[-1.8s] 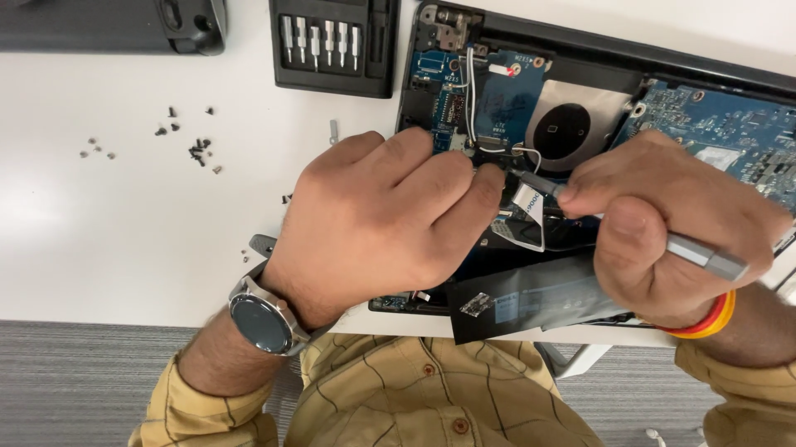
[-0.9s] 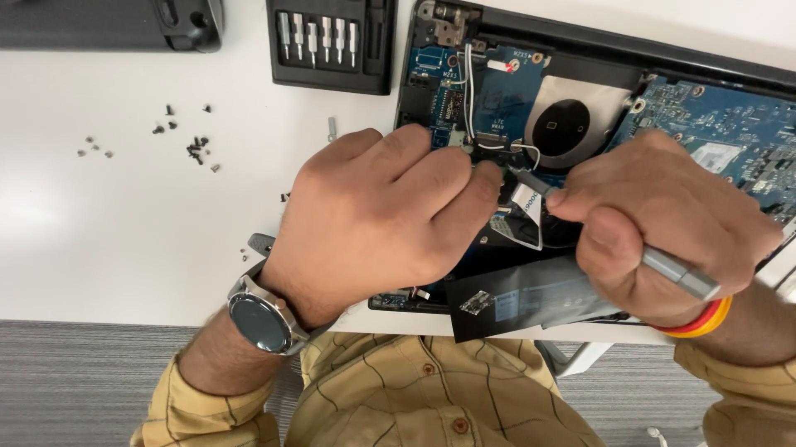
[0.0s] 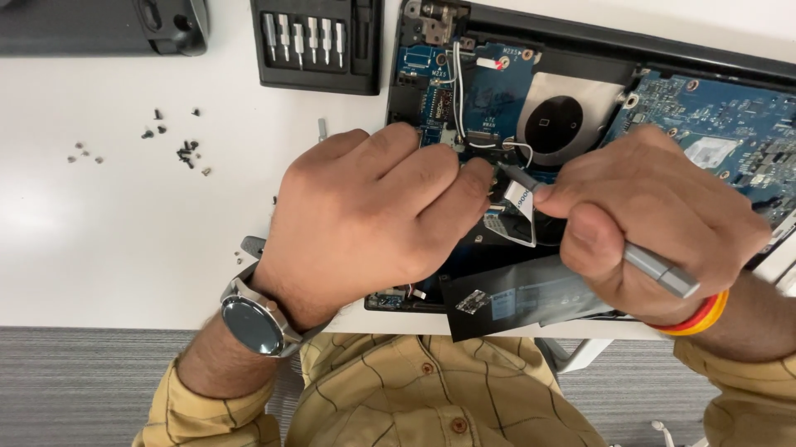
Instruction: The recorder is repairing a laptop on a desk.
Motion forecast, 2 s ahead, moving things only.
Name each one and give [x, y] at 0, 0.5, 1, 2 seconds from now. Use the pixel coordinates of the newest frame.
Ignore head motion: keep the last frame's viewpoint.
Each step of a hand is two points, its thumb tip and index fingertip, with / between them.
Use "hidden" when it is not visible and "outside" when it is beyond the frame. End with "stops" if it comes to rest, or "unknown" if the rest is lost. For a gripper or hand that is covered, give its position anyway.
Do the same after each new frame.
silver-gray precision screwdriver: [602, 235] [656, 247] hidden hidden
left hand: [459, 176]/[470, 167] [473, 195]/[484, 172] [486, 208]/[484, 168] outside
right hand: [565, 198]/[561, 203] [665, 256]/[609, 219] unknown

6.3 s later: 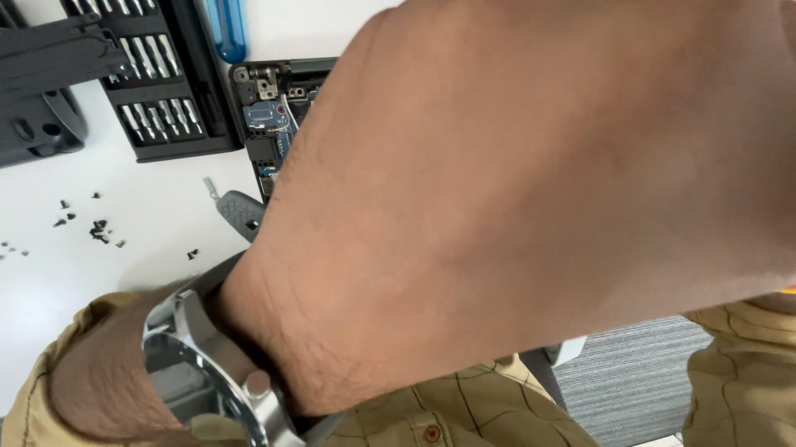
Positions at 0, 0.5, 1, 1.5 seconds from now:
silver-gray precision screwdriver: hidden hidden [747, 33] [694, 48]
left hand: [321, 219]/[327, 216] [493, 87]/[517, 70] [566, 93]/[603, 71] [480, 139]/[487, 118]

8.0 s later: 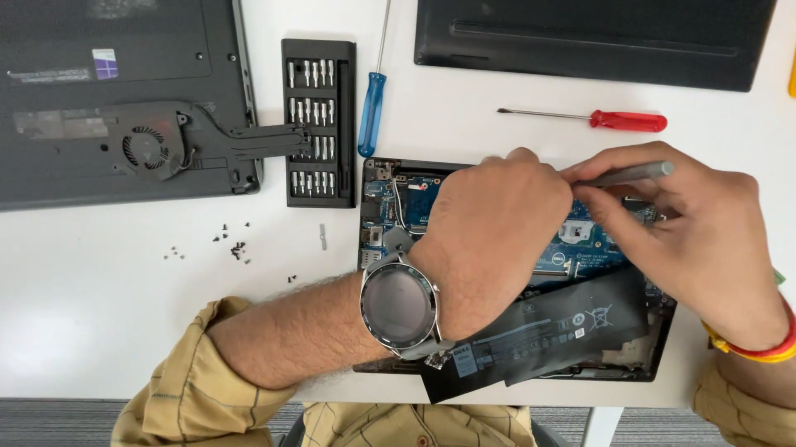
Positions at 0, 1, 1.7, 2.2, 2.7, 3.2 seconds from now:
silver-gray precision screwdriver: [618, 176] hidden hidden hidden hidden [651, 164]
left hand: [517, 232]/[525, 213] [604, 213]/[628, 184] [609, 209]/[630, 186] [596, 194]/[613, 175] [592, 199]/[620, 167] [534, 193]/[551, 165]
right hand: [588, 197]/[590, 167] [595, 211]/[616, 201] [608, 208]/[627, 215] [622, 191]/[635, 195] [601, 203]/[608, 180] [634, 172]/[644, 155]

